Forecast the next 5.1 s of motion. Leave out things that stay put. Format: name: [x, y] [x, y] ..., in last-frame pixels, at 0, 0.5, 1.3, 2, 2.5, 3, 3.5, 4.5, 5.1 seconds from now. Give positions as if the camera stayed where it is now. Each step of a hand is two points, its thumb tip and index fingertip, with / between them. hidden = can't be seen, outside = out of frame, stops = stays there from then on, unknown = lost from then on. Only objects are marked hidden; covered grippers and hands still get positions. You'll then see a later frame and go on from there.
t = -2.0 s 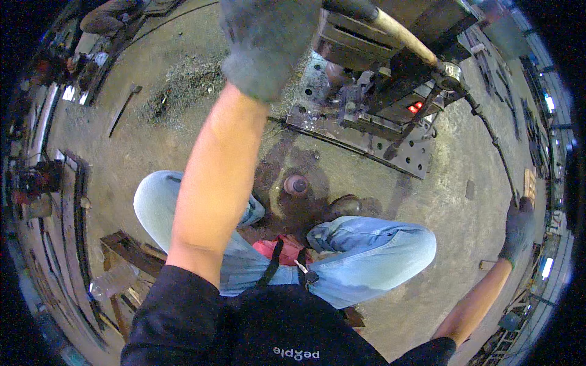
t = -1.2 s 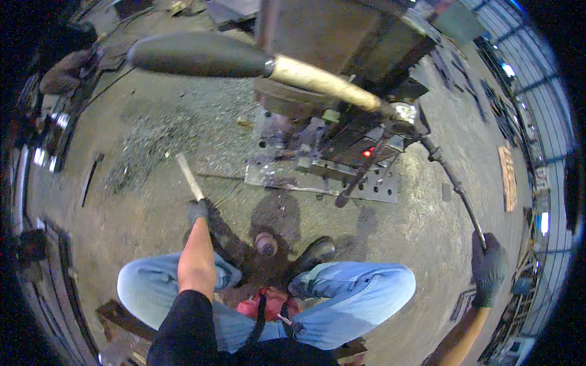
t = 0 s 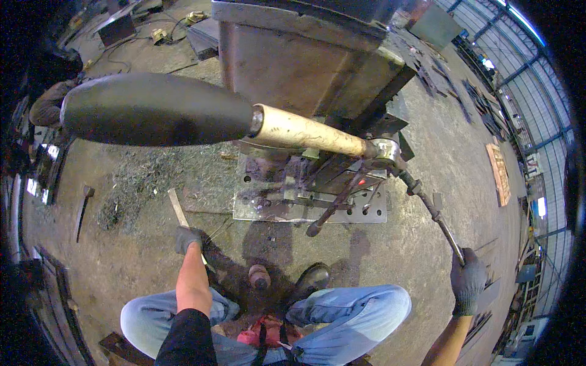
flat metal bar: [183, 222] [181, 228] [156, 206] [254, 201] [245, 198] [260, 200] [175, 198] [220, 175] [219, 208]
three-spoke drill press feed handle: [385, 153] [380, 147] [371, 135] [367, 132] [353, 121] [359, 129] [344, 122] [349, 119] [403, 195]
left hand: [193, 231]/[186, 231] [189, 238]/[182, 239] [171, 205]/[167, 206] [256, 201]/[258, 202] [246, 206]/[242, 206] [250, 207]/[250, 208] [191, 201]/[182, 202] [225, 184]/[223, 183] [76, 155]/[119, 110]
right hand: [457, 254]/[461, 252] [458, 249]/[462, 248] [458, 249]/[462, 242] [457, 246]/[463, 241] [436, 242]/[439, 238] [364, 245]/[364, 250] [349, 244]/[345, 253] [362, 242]/[361, 249] [493, 233]/[504, 226]

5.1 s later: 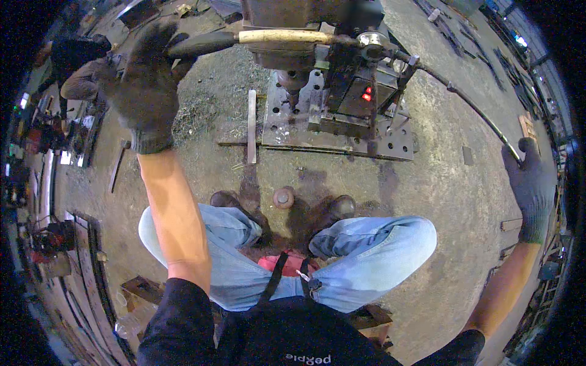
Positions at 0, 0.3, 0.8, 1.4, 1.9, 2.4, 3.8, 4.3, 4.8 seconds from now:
three-spoke drill press feed handle: [372, 46] [362, 42] [368, 46] [376, 46] [382, 51] [354, 56] [328, 64] [328, 64] [337, 62]
left hand: [134, 55]/[166, 34] [193, 20]/[201, 30] [198, 43]/[206, 52] [248, 71]/[235, 90] [237, 52]/[214, 66] [195, 24]/[182, 47] [143, 42]/[138, 75] [136, 54]/[138, 91] [201, 114]/[200, 109]
right hand: [512, 148]/[523, 145] [511, 157]/[525, 163] [522, 141]/[529, 121] [529, 125]/[537, 116] [512, 126]/[519, 120] [504, 172]/[515, 176] [491, 152]/[503, 162] [496, 143]/[506, 148] unknown

